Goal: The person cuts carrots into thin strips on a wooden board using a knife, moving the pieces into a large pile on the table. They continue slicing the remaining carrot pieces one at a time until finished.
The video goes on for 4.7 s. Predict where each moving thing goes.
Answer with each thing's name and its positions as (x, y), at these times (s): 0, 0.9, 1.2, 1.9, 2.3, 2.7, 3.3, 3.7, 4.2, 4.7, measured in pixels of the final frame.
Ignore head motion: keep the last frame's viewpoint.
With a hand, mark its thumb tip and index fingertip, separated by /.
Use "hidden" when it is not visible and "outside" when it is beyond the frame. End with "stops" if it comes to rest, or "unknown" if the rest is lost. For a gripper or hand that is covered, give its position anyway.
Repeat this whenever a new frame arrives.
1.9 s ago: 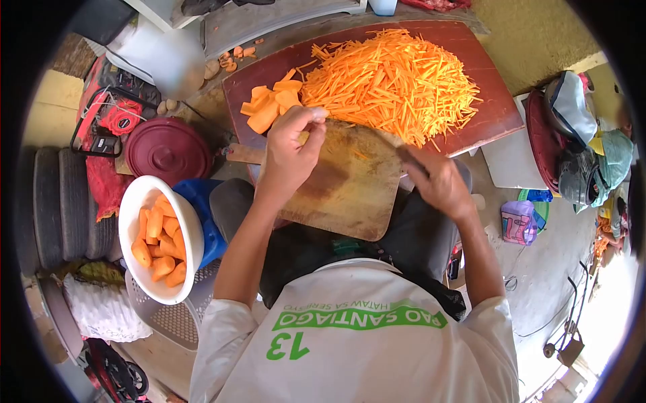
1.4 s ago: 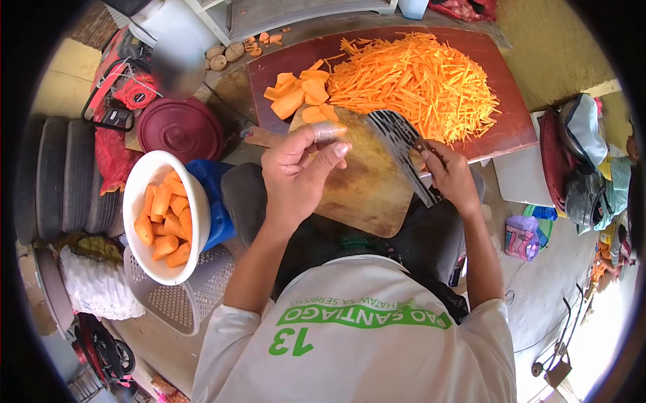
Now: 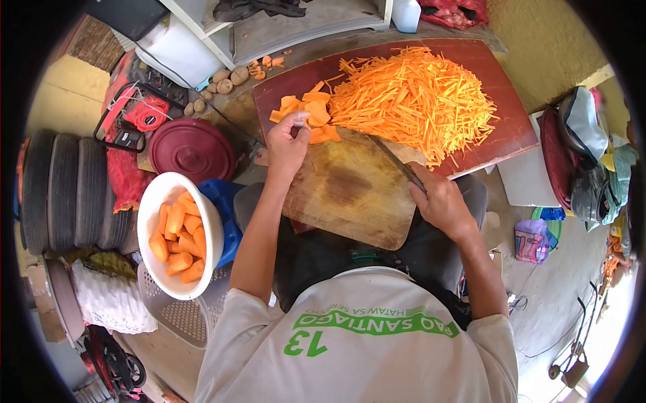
kitchen knife: (398, 163) (393, 164) (395, 167) (372, 200) (359, 192) (356, 191) (355, 195) (346, 189) (359, 199) (341, 191)
carrot slab: (317, 114) (323, 113) (354, 185) (354, 187) (350, 187) (347, 186) (355, 191) (353, 187) (359, 194) (351, 190)
left hand: (307, 125)/(308, 114) (333, 126)/(321, 97) (362, 198)/(354, 176) (358, 208)/(359, 195) (357, 209)/(360, 195) (358, 208)/(359, 197) (357, 210)/(357, 197) (355, 212)/(357, 198) (353, 211)/(355, 196) (353, 209)/(352, 200)
right hand: (411, 187)/(410, 166) (407, 190)/(408, 169) (406, 192)/(407, 170) (394, 236)/(393, 208) (379, 216)/(376, 194) (380, 218)/(376, 197) (377, 225)/(376, 202) (372, 220)/(369, 195) (380, 229)/(380, 206) (369, 221)/(361, 195)

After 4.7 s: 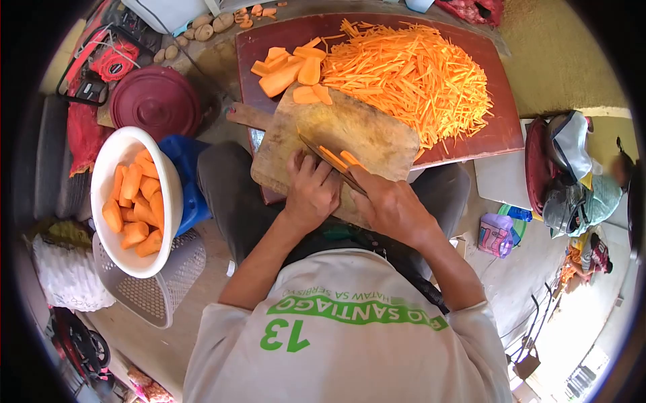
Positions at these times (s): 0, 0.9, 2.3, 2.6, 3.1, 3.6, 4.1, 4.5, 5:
kitchen knife: (329, 161) (335, 169) (452, 93) (414, 118) (372, 144) (364, 129) (377, 121) (370, 158) (365, 168)
flat carrot slices: (312, 95) (312, 95) (312, 95) (312, 95) (315, 124) (312, 115) (315, 121) (337, 151) (340, 156)
left hand: (336, 182)/(338, 172) (336, 179)/(332, 176) (317, 165)/(315, 163) (301, 113)/(300, 94) (327, 148)/(321, 132) (318, 139)/(315, 124) (317, 138)/(312, 115) (347, 172)/(341, 152) (342, 172)/(345, 158)
right hand: (358, 199)/(352, 169) (356, 198)/(352, 172) (463, 111)/(462, 100) (435, 145)/(433, 128) (395, 166)/(391, 145) (381, 153)/(377, 131) (385, 145)/(384, 124) (387, 187)/(385, 164) (377, 201)/(381, 178)

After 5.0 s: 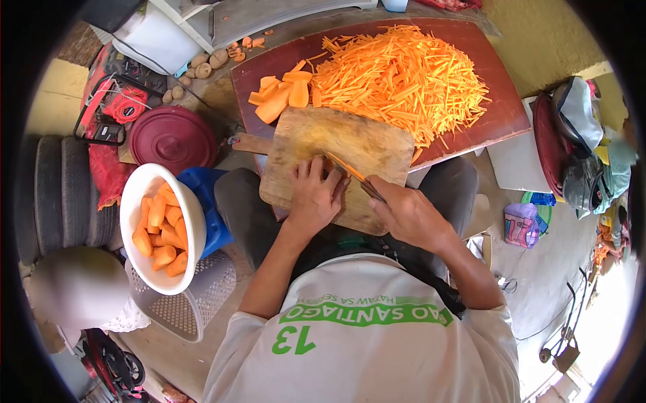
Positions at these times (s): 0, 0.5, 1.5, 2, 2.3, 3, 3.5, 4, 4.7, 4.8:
kitchen knife: (355, 176) (339, 170) (334, 174) (330, 172) (324, 169) (326, 173) (335, 183) (337, 182) (338, 182) (331, 175)
left hand: (341, 183)/(342, 170) (334, 189)/(341, 171) (335, 186)/(338, 171) (332, 189)/(336, 172) (331, 191)/(335, 175) (332, 191)/(332, 177) stops
right hand: (372, 206)/(372, 183) (359, 199)/(358, 176) (353, 199)/(352, 179) (353, 202)/(351, 178) (348, 200)/(346, 177) (350, 201)/(348, 180) (357, 209)/(352, 188) (353, 207)/(349, 188) (354, 206)/(351, 185) (355, 202)/(350, 180)

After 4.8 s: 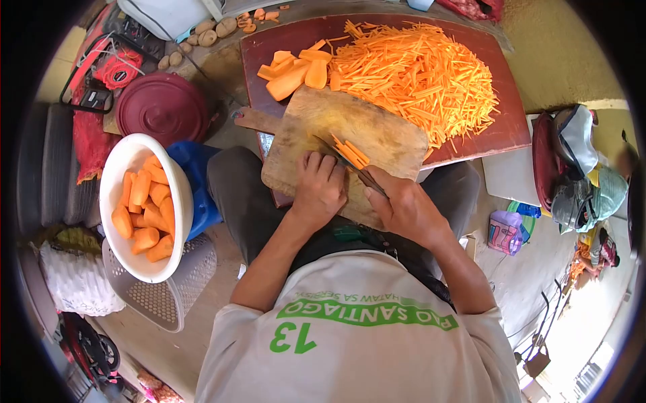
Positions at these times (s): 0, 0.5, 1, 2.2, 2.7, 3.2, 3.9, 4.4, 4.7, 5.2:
kitchen knife: (349, 165) (361, 164) (374, 150) (399, 125) (397, 137) (402, 121) (406, 148) (373, 152) (378, 168) (355, 150)
flat carrot slices: (350, 154) (351, 156) (368, 136) hidden hidden hidden hidden hidden hidden hidden
narrow carrot slice: (335, 81) (335, 81) (335, 81) (335, 81) (335, 81) (335, 78) (334, 75) (352, 148) (357, 156) (353, 146)
left hand: (341, 184)/(342, 169) (339, 171)/(339, 167) (341, 194)/(331, 190) (353, 190)/(351, 180) (312, 160)/(312, 150) (322, 92)/(318, 75) (336, 94)/(340, 86) (350, 164)/(357, 151) (343, 172)/(353, 154) (348, 168)/(351, 154)
right hand: (371, 196)/(368, 173) (378, 195)/(376, 174) (397, 178)/(395, 158) (410, 158)/(417, 133) (413, 160)/(408, 147) (423, 148)/(420, 126) (423, 179)/(422, 159) (392, 182)/(389, 159) (395, 203)/(394, 180) (371, 183)/(378, 167)

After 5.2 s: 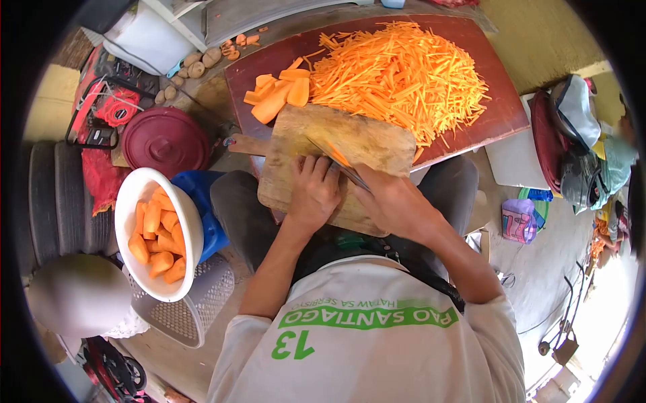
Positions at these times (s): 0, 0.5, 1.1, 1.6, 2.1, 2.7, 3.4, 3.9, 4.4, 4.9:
kitchen knife: (336, 162) (350, 178) (336, 163) (342, 172) (344, 171) (428, 95) (438, 127) (419, 133) (404, 146) (381, 170)
left hand: (337, 180)/(338, 166) (337, 177)/(335, 166) (336, 178)/(333, 169) (334, 181)/(332, 170) (328, 174)/(325, 170) (337, 162)/(332, 159) (413, 85)/(411, 70) (389, 95)/(380, 75) (373, 97)/(364, 80) (305, 101)/(295, 86)
right hand: (356, 192)/(361, 176) (369, 210)/(370, 188) (356, 193)/(355, 174) (363, 199)/(360, 179) (369, 199)/(368, 184) (441, 122)/(443, 103) (454, 157)/(443, 133) (443, 165)/(430, 142) (429, 176)/(419, 154) (404, 199)/(396, 176)

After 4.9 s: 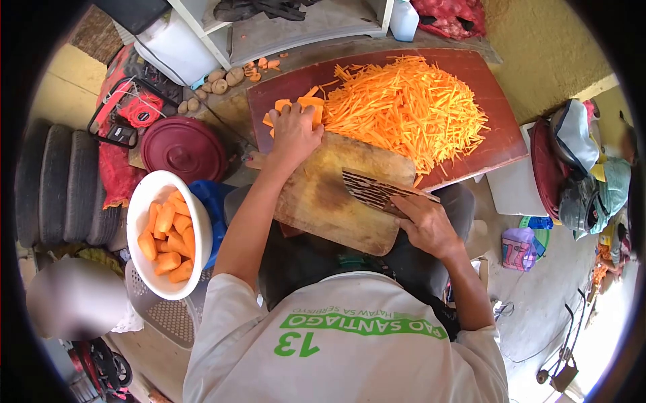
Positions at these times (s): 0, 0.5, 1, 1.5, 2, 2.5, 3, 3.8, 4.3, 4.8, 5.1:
kitchen knife: (382, 193) (378, 186) (360, 206) (360, 205) (358, 200) (346, 194) (353, 203) (337, 195) (343, 202) (335, 196) (341, 201)
carrot slab: (315, 116) (314, 151) (344, 200) (339, 188) (348, 191) (347, 190) (348, 193) (343, 188) (346, 192) stops
left hand: (318, 127)/(310, 113) (313, 162)/(309, 142) (343, 217)/(342, 204) (349, 215)/(352, 200) (349, 217)/(353, 200) (346, 217)/(350, 202) (345, 216)/(348, 203) stops
right hand: (402, 221)/(395, 199) (400, 215)/(401, 192) (373, 229)/(366, 198) (383, 241)/(378, 210) (378, 228)/(374, 199) (368, 224)/(364, 195) (373, 234)/(371, 208) (359, 223)/(353, 196) (364, 231)/(360, 203) (358, 225)/(353, 198) (363, 229)/(359, 204)

